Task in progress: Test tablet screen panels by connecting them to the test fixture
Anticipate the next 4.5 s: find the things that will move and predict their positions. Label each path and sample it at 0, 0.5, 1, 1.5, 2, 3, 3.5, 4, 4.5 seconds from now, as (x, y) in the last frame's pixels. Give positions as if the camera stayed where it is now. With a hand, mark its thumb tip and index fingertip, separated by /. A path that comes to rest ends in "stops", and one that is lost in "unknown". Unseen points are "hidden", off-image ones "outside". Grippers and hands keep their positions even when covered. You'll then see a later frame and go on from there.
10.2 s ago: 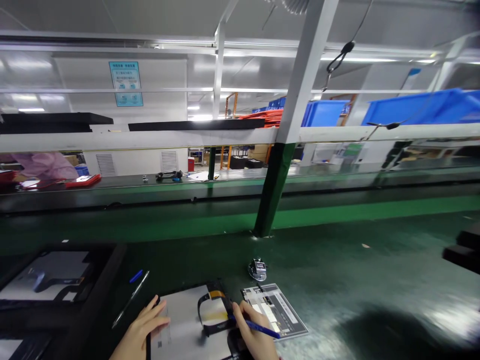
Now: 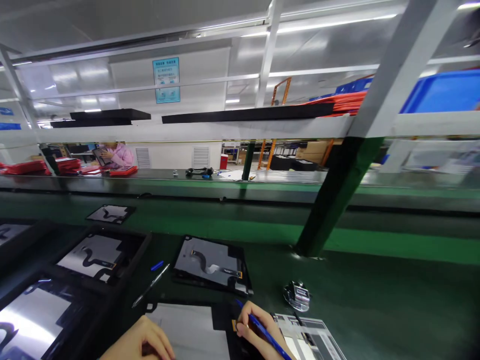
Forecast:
blue pen: (265, 334) (266, 332) (268, 337) (267, 338) (266, 338) (263, 343) outside (318, 355) (318, 352)
tablet screen panel with flex cable: (193, 333) (183, 326) (183, 327) (183, 328) (184, 327) (183, 327) (188, 332) (195, 339) (198, 303)
left hand: outside (237, 316)/(230, 318) (240, 327)/(231, 331) (239, 327)/(230, 332) (238, 326)/(228, 333) (239, 332)/(235, 341) unknown
right hand: (234, 322)/(245, 328) (237, 318)/(250, 323) (254, 354)/(270, 358) (237, 324)/(251, 330) (237, 324)/(250, 330) (238, 336)/(251, 339) (309, 325)/(313, 336) (307, 324)/(295, 324) (304, 323)/(299, 323)

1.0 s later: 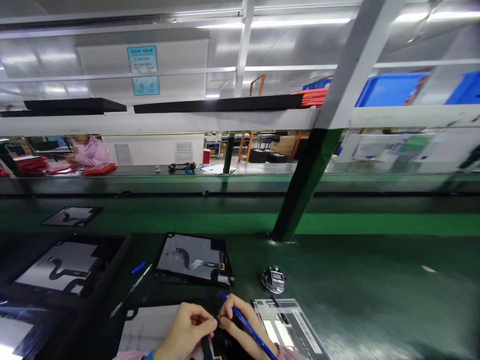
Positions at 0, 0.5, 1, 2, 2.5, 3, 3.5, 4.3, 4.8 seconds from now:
blue pen: (248, 327) (248, 328) (247, 328) (244, 333) (304, 341) (292, 335) (292, 332) (233, 297) (239, 304)
tablet screen panel with flex cable: (165, 333) (166, 333) (166, 332) (166, 332) (171, 338) (177, 344) (179, 306) (181, 274) (180, 277)
right hand: (236, 347)/(251, 347) (219, 319)/(233, 322) (220, 319)/(232, 322) (221, 330)/(233, 331) (284, 308)/(288, 317) (283, 307)/(272, 308) (280, 307)/(275, 308) (219, 283)/(226, 286) (217, 287)/(229, 287)

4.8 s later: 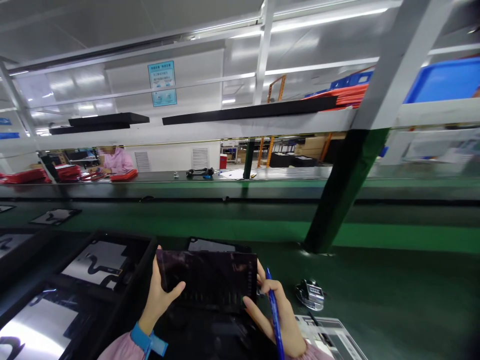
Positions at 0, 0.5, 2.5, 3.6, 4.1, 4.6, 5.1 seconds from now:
blue pen: (275, 314) (291, 312) hidden (223, 314) (287, 303) (288, 303) (286, 299)
tablet screen panel with flex cable: (208, 280) (217, 300) (220, 293) (219, 288) (215, 284) (212, 281) (211, 280)
left hand: (181, 275)/(158, 246) (168, 268)/(167, 252) (175, 273)/(183, 274) (170, 273)/(185, 273) (165, 271)/(178, 270) (165, 270)/(175, 269) (165, 270)/(174, 267)
right hand: (248, 293)/(261, 295) (261, 287)/(277, 293) unknown

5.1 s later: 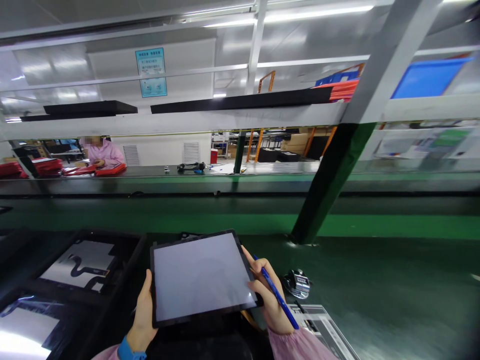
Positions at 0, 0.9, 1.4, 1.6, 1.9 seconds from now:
blue pen: (277, 293) (275, 290) (272, 293) (285, 303) (323, 340)
right hand: (248, 279)/(258, 275) (250, 290)/(257, 272) (244, 290)/(254, 272) (257, 288)/(266, 281) (306, 317)/(301, 309)

